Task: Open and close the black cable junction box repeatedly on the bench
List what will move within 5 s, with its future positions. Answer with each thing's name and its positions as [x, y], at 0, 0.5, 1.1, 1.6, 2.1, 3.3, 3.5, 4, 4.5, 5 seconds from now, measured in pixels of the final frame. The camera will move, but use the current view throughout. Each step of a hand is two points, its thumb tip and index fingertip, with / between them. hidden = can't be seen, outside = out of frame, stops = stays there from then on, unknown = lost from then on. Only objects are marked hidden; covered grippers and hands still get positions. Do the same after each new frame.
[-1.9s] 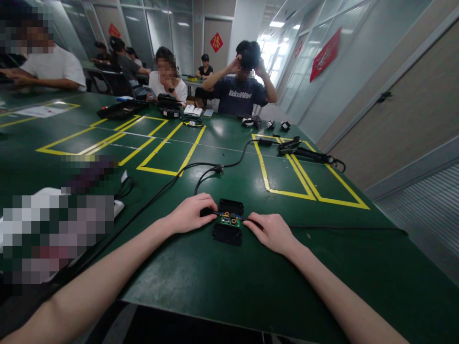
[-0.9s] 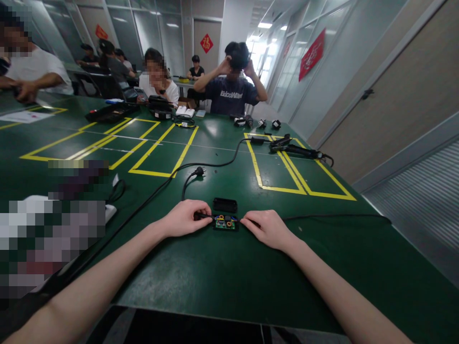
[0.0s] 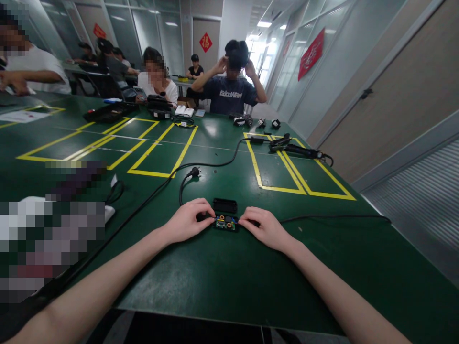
black power cable with inline circuit board: [226, 223] [227, 225] [227, 225] [227, 225] [227, 225] [227, 225] [226, 228] [227, 222] [229, 225] [236, 223]
black junction box base: [226, 226] [226, 229] [226, 229] [226, 229] [226, 229] [226, 229] [226, 231] [227, 224] [229, 228] [237, 227]
black junction box lid: [225, 205] [224, 204] [224, 203] [227, 210] [227, 209] [226, 223] [226, 224] [227, 219] [229, 223] [237, 219]
left hand: [213, 219]/[212, 223] [214, 212]/[215, 210] [219, 225]/[221, 213] [216, 224]/[227, 207] [216, 224]/[227, 200] [215, 233]/[229, 216] [216, 232]/[228, 222] [220, 225]/[225, 216] [223, 228]/[228, 219] [225, 226]/[231, 226]
right hand: [237, 219]/[240, 229] [237, 216]/[235, 211] [238, 217]/[229, 208] [238, 216]/[240, 213] [238, 214]/[233, 204] [237, 222]/[240, 226] [233, 234]/[236, 226] [233, 226]/[231, 220] [233, 228]/[229, 222] [232, 231]/[228, 214]

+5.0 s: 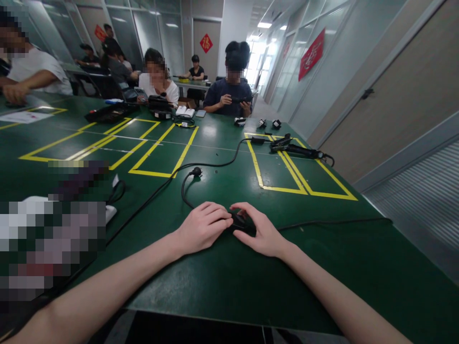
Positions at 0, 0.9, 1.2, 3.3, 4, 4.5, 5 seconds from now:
black power cable with inline circuit board: [237, 223] [232, 225] [232, 225] [337, 199] stops
black junction box base: [239, 226] [232, 227] [232, 228] [333, 202] stops
black junction box lid: [239, 219] [232, 221] [232, 221] [332, 194] [333, 195] [333, 193] [329, 195]
left hand: [226, 226]/[232, 226] [228, 229]/[229, 221] [228, 229]/[228, 220] [224, 234]/[230, 231] [223, 234]/[228, 233] stops
right hand: [233, 231]/[229, 213] [236, 230]/[231, 225] [231, 232]/[229, 222] [352, 189]/[338, 199] [345, 196]/[343, 194] [331, 194]/[346, 186] [326, 198]/[331, 199]

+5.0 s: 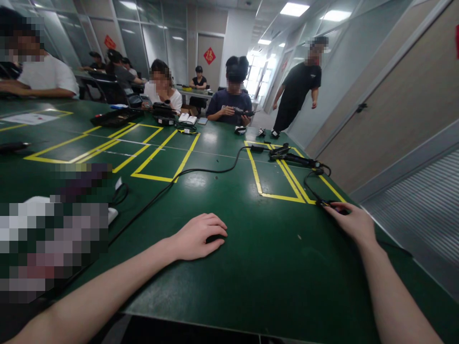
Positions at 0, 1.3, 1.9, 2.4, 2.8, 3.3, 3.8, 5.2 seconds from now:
black power cable with inline circuit board: [335, 208] [342, 209] [246, 226] [230, 237] [229, 234] [226, 236] [226, 237] [226, 228]
black junction box base: [329, 210] hidden [240, 235] [227, 254] stops
black junction box lid: [326, 204] [324, 206] [242, 216] [237, 216] [232, 215] stops
left hand: [223, 242]/[227, 241] [223, 242]/[227, 242] [225, 241]/[235, 225] [225, 252]/[232, 227] [226, 247]/[231, 228] [226, 251]/[233, 227] [226, 255]/[231, 225] [228, 234]/[225, 222]
right hand: [323, 206]/[329, 208] [332, 207]/[337, 207] [244, 230]/[241, 222] [232, 245]/[226, 230] [235, 243]/[225, 232] [235, 243]/[225, 238] [235, 243]/[226, 242] [240, 229]/[235, 230]

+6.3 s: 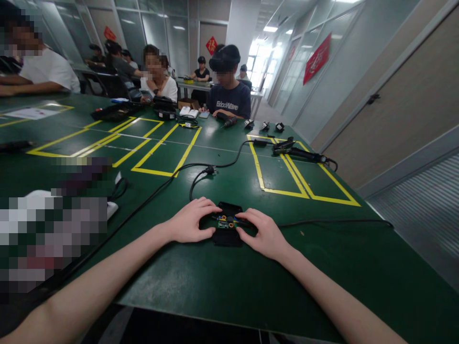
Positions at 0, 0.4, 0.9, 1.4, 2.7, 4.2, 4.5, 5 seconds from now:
black power cable with inline circuit board: [226, 222] [228, 216] [230, 212] [231, 225] [232, 226] [234, 231] stops
black junction box base: [228, 239] [228, 239] [228, 239] [228, 239] [233, 229] [232, 235] stops
black junction box lid: [230, 208] [230, 208] [230, 208] [230, 208] [230, 208] [234, 213] [234, 214] [234, 219]
left hand: [212, 230]/[223, 214] [217, 222]/[222, 211] [213, 208]/[214, 208] [212, 219]/[213, 220] [215, 223]/[216, 224] [226, 236]/[233, 225] [224, 234]/[228, 218] [224, 236]/[230, 215]
right hand: [239, 228]/[234, 220] [241, 222]/[235, 212] [249, 215]/[246, 215] [247, 223]/[245, 226] [248, 224]/[250, 233] [243, 220]/[238, 208] [243, 221]/[238, 212] [242, 224]/[240, 219]

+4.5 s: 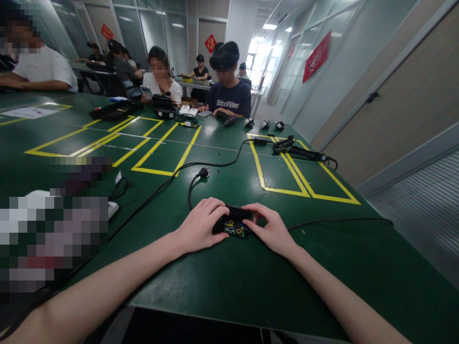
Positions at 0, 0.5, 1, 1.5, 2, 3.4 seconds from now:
black power cable with inline circuit board: [235, 229] [235, 230] [233, 232] [236, 233] [238, 231] [244, 225]
black junction box base: [235, 233] [235, 233] [233, 235] [236, 235] [238, 234] [243, 228]
black junction box lid: [237, 213] [235, 218] [232, 225] [236, 229] [237, 228] [242, 222]
left hand: [225, 233]/[229, 217] [225, 235]/[231, 214] [224, 237]/[231, 223] [226, 237]/[230, 228] [230, 234]/[232, 223] [228, 225]/[241, 217]
right hand: [244, 220]/[239, 211] [244, 222]/[241, 218] [242, 231]/[244, 229] [242, 240]/[234, 226] [239, 237]/[233, 225] [242, 228]/[240, 218]

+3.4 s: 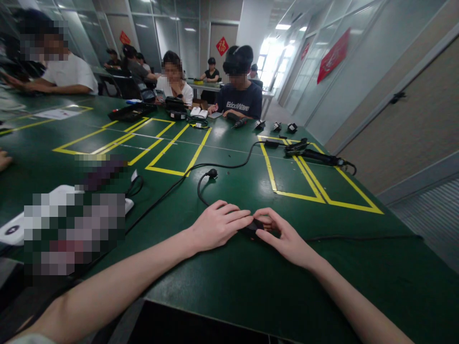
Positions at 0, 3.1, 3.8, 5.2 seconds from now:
black power cable with inline circuit board: [255, 228] [337, 202] [243, 239] [242, 218]
black junction box base: [254, 231] [333, 206] [242, 263] [242, 263]
black junction box lid: [254, 225] [325, 199] hidden [246, 207]
left hand: [239, 227]/[252, 220] [234, 234]/[242, 229] [239, 256]/[245, 231] [229, 215]/[231, 216]
right hand: [253, 231]/[251, 221] [327, 203]/[333, 203] [247, 251]/[241, 240] [256, 220]/[254, 215]

